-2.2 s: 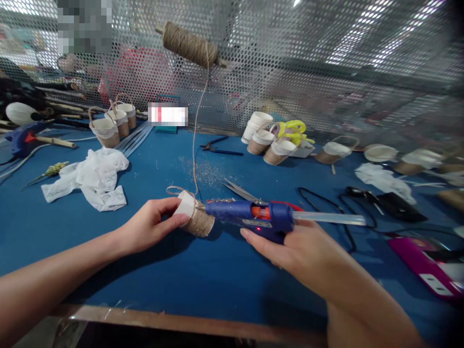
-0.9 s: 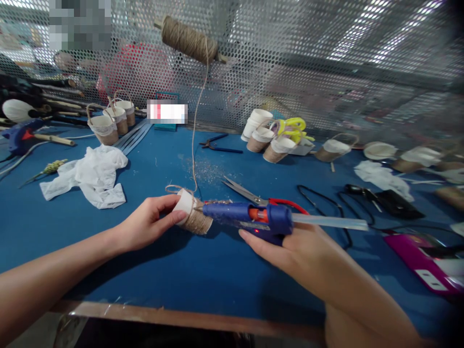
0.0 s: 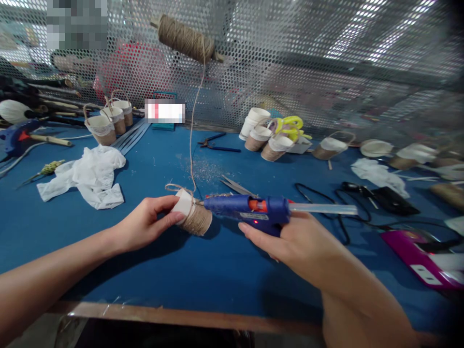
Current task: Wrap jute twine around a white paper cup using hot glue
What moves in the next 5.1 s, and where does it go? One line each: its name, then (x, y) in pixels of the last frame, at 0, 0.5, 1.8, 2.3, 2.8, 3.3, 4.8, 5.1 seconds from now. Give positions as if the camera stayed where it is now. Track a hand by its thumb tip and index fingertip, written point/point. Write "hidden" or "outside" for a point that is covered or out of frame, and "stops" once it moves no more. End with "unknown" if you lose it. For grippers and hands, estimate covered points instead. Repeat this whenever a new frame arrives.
blue hot glue gun: (254, 210) (254, 207) (257, 208) (259, 210) (257, 207) (257, 211) (254, 220) (254, 206)
right hand: (246, 218)/(241, 227) (240, 221)/(269, 246) (242, 224)/(258, 240) (244, 226)/(259, 240) (242, 225)/(261, 242) (242, 228)/(260, 244) (249, 234)/(241, 240) (239, 222)/(264, 244)

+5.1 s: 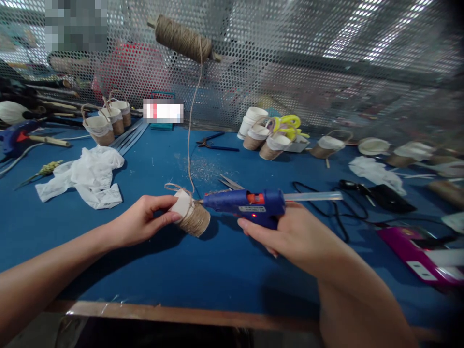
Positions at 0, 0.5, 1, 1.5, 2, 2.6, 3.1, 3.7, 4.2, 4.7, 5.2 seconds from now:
twine-wrapped white paper cup: (191, 215) (191, 214) (190, 211) (192, 218) (198, 226) (201, 244) (200, 241) (193, 233) (195, 230) (197, 231) (198, 233)
blue hot glue gun: (251, 204) (251, 189) (251, 167) (249, 176) stops
jute twine strand: (189, 158) (189, 158) (189, 158) (187, 160) (193, 170) (236, 159) (214, 165) (205, 170) stops
left hand: (181, 215)/(185, 216) (181, 214)/(182, 219) (178, 217)/(180, 221) (179, 222)/(181, 226) (184, 241)/(187, 250) (184, 243)/(190, 247) (186, 241)/(188, 247) (185, 224)/(189, 228) (184, 223)/(191, 226) (183, 229)/(191, 232) (183, 233)/(193, 234)
right hand: (236, 220)/(260, 241) (239, 207)/(256, 223) (248, 170)/(251, 176) (193, 176)/(194, 186) (201, 186)/(206, 204) (241, 160)/(244, 162) (198, 193)/(186, 203) (206, 192)/(203, 190) (206, 192)/(203, 191) (201, 195)/(198, 194) (198, 200)/(194, 204)

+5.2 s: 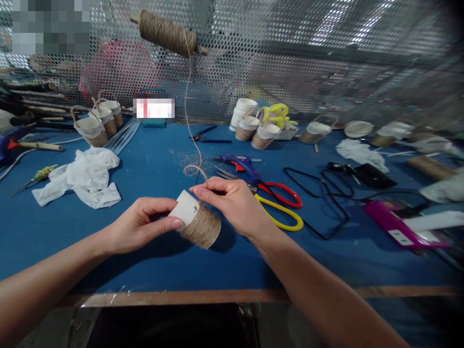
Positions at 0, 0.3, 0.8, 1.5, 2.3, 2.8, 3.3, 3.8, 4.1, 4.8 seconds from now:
twine-wrapped white paper cup: (196, 220) (198, 218) (188, 191) (182, 195) (185, 197) (189, 201) (187, 202) stops
blue hot glue gun: (241, 164) (241, 164) (241, 164) (241, 164) (242, 165) (240, 165) (255, 162) (244, 201) (239, 204) (240, 204)
jute twine strand: (199, 164) (200, 161) (193, 152) stops
left hand: (182, 222)/(192, 222) (180, 220)/(190, 222) (175, 199)/(180, 197) (179, 207)/(184, 195) (177, 205)/(188, 202) (179, 210)/(189, 210) unknown
right hand: (194, 191)/(191, 195) (197, 181)/(191, 190) (196, 180)/(186, 189) (189, 190)/(188, 187) (243, 155)/(247, 156) (239, 167)/(242, 165) (238, 178)/(240, 183) (239, 214)/(229, 223) (242, 208)/(230, 219) (235, 205)/(231, 220)

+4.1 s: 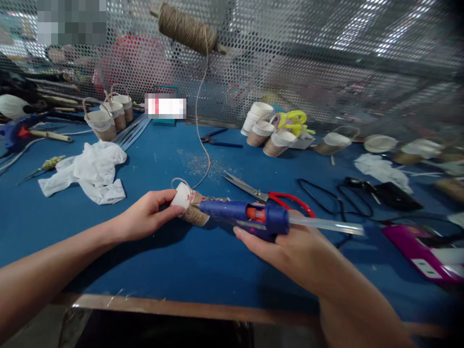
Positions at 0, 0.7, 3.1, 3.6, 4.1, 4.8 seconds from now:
blue hot glue gun: (252, 216) (252, 216) (258, 211) (257, 216) (257, 217) (259, 210)
right hand: (257, 222)/(240, 231) (247, 218)/(241, 232) (272, 222)/(243, 227) (271, 226)/(240, 234) (274, 227)/(241, 234) (269, 224)/(242, 228)

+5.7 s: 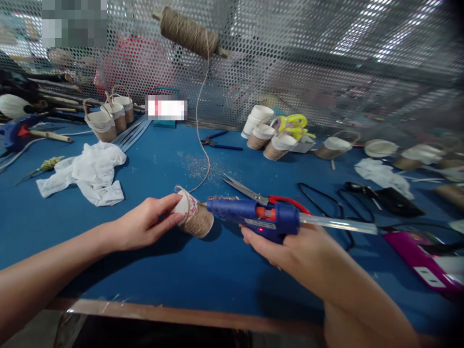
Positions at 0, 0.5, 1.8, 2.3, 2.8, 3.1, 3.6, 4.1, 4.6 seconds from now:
blue hot glue gun: (260, 217) (261, 220) (262, 220) (261, 224) (258, 231) (256, 234) (251, 240) (258, 233) (259, 217)
right hand: (276, 229)/(246, 233) (280, 230)/(244, 236) (277, 230)/(245, 238) (267, 233)/(249, 243) unknown

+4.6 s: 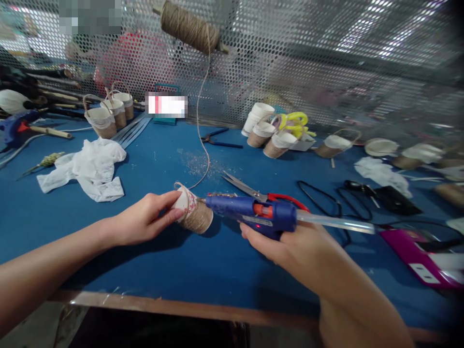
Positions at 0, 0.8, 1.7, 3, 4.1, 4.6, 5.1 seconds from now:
twine-wrapped white paper cup: (194, 212) (193, 211) (198, 223) (203, 232) (192, 208) (190, 204) (188, 203)
blue hot glue gun: (258, 214) (259, 160) (257, 175) stops
jute twine strand: (208, 157) (208, 157) (208, 153) (207, 166) (192, 156) stops
left hand: (183, 211)/(185, 212) (183, 212)/(176, 220) (185, 223)/(177, 230) (187, 227)/(187, 234) (182, 199)/(185, 204) (186, 213)/(191, 201) (185, 212)/(188, 201)
right hand: (261, 231)/(240, 234) (251, 166)/(249, 170) (197, 177)/(195, 190) (211, 192)/(211, 194) (206, 196)/(199, 200) (193, 223)/(193, 190) (191, 222)/(191, 190)

